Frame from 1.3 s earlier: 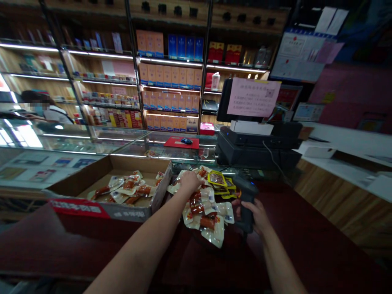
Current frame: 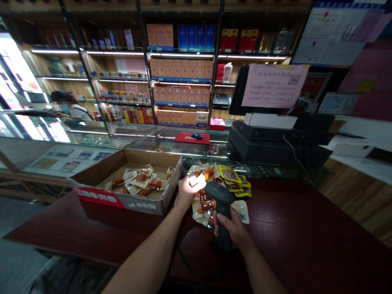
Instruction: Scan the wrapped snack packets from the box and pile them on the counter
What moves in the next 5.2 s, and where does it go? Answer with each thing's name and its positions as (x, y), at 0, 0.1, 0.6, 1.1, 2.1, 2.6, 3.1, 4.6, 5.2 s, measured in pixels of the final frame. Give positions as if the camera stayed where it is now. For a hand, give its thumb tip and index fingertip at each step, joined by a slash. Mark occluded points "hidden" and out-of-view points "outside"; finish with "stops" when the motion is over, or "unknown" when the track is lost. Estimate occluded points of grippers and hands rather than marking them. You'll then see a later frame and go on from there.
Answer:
dark grey barcode scanner: (222, 212) (223, 213) (211, 208) (182, 199) (226, 200) (226, 199) (215, 196) (228, 193) (229, 196)
wrapped sausage snack packet: (203, 176) (204, 176) (186, 161) (146, 176) hidden hidden hidden hidden hidden
wrapped sausage snack packet: hidden hidden hidden hidden (194, 174) (194, 173) (184, 168) hidden hidden
left hand: (202, 184)/(197, 178) (201, 184)/(197, 178) (184, 172)/(178, 171) (149, 170)/(137, 161) (193, 179)/(189, 176) (192, 179)/(188, 176) (186, 172)/(180, 170) (190, 174)/(190, 177) (178, 172)/(178, 173)
right hand: (217, 213)/(216, 216) (216, 213)/(216, 216) (204, 210)/(204, 208) (175, 202)/(176, 199) (221, 197)/(222, 200) (220, 197)/(221, 199) (208, 195)/(209, 200) (221, 189)/(223, 192) (223, 191)/(224, 193)

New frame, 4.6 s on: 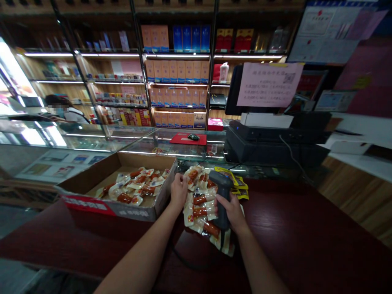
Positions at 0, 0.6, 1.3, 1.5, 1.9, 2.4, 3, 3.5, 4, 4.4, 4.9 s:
dark grey barcode scanner: (223, 198) (224, 200) (223, 202) (217, 203) (179, 196) (194, 198) (218, 199) (222, 198) (221, 200) (216, 200) (172, 199)
wrapped sausage snack packet: (192, 176) (186, 176) (186, 175) (173, 175) (142, 173) (132, 179) hidden hidden hidden hidden hidden
wrapped sausage snack packet: hidden hidden hidden hidden hidden hidden (188, 177) (187, 177) (187, 177) (187, 172) (136, 173)
left hand: (185, 178)/(185, 181) (172, 176)/(172, 177) (173, 175)/(172, 177) unknown
right hand: (216, 194)/(218, 196) (217, 196)/(218, 198) (216, 198)/(218, 201) (211, 200)/(211, 201) (169, 194)/(173, 194) (185, 196)/(189, 198) (210, 195)/(213, 196) (215, 193)/(217, 193) (214, 195)/(216, 195) (208, 196)/(211, 199) (163, 197)/(169, 201)

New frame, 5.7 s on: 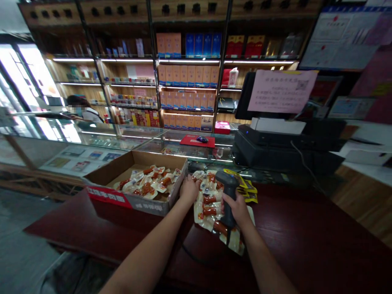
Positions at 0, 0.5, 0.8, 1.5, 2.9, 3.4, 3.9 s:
dark grey barcode scanner: (229, 197) (230, 200) (230, 201) (230, 202) (204, 196) (239, 200) (232, 206)
wrapped sausage snack packet: hidden hidden hidden hidden hidden (198, 181) (211, 176)
left hand: (197, 181)/(193, 178) (194, 186)/(193, 182) (194, 183)/(193, 179) (195, 183)/(193, 179) (180, 176)/(180, 176) (205, 188)/(202, 189) (197, 179)/(198, 180)
right hand: (221, 193)/(225, 194) (223, 195)/(225, 196) (223, 195)/(224, 195) (222, 196)/(223, 197) (197, 194)/(201, 195) (232, 195)/(234, 197) (225, 202)/(227, 202)

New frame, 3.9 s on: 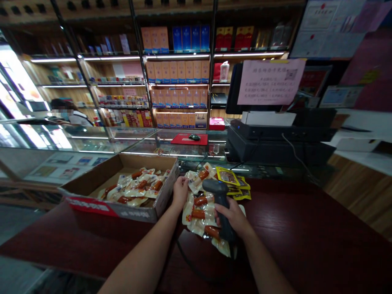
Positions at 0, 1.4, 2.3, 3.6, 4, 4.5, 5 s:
dark grey barcode scanner: (221, 207) (193, 198) (219, 199) (221, 204) (221, 205) (220, 205) (193, 198)
wrapped sausage snack packet: hidden hidden (192, 181) (195, 178) (194, 178) (193, 178) (159, 166)
right hand: (214, 203)/(217, 202) (185, 194)/(189, 199) (210, 194)/(214, 195) (214, 201)/(217, 202) (213, 201)/(216, 204) (213, 202)/(216, 204) (185, 195)/(189, 201)

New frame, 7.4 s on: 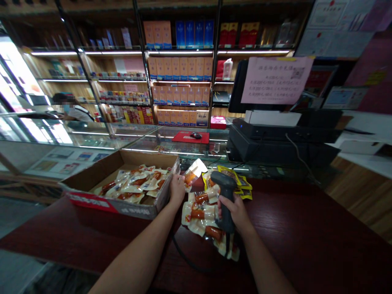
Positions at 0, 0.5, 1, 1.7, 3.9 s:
dark grey barcode scanner: (227, 199) (219, 200) (176, 199) (221, 199) (219, 202)
wrapped sausage snack packet: (192, 175) (186, 167) (135, 180) hidden hidden
left hand: (183, 177)/(183, 180) (176, 171)/(177, 172) (130, 174)/(127, 166) (189, 179)/(189, 176) unknown
right hand: (218, 195)/(222, 200) (211, 195)/(214, 198) (167, 196)/(171, 194) (213, 196)/(216, 198) (212, 197)/(214, 201)

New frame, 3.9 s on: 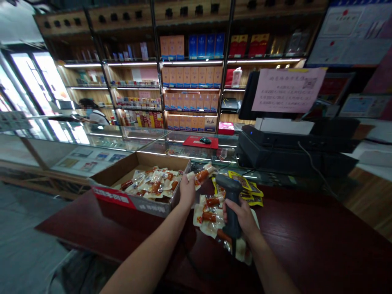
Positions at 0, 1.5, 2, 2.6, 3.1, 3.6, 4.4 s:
dark grey barcode scanner: (232, 204) (242, 205) (240, 208) (237, 211) (238, 206) (200, 199) (234, 201)
wrapped sausage snack packet: (213, 203) (214, 196) (204, 183) (203, 181) (202, 179) (146, 175) hidden
right hand: (225, 198)/(226, 203) (235, 202)/(236, 205) (232, 203)/(233, 204) (229, 204)/(229, 204) (231, 200)/(232, 207) (192, 191)/(193, 189) (227, 193)/(229, 195)

